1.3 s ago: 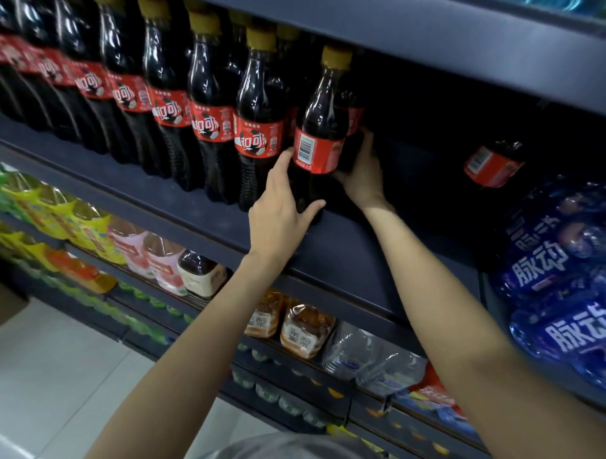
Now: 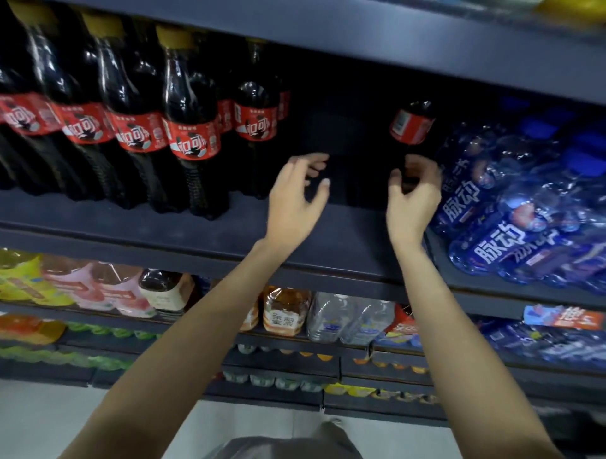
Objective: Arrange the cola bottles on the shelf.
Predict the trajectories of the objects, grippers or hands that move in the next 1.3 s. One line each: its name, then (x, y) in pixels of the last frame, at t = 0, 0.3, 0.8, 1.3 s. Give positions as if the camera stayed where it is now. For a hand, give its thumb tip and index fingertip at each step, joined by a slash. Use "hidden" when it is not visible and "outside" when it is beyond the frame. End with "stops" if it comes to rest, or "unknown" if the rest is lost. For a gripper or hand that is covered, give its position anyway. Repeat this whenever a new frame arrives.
cola bottle with red label and yellow cap: (256, 121) (256, 121) (256, 121) (212, 141)
cola bottle with red label and yellow cap: (411, 127) (409, 129) (320, 164) (237, 149)
left hand: (324, 179)/(321, 154) (414, 155)/(385, 127) (318, 193)/(302, 157) (204, 188)/(155, 130)
right hand: (398, 175)/(408, 160) (392, 183)/(421, 143) (315, 208)/(335, 151) (221, 178)/(270, 137)

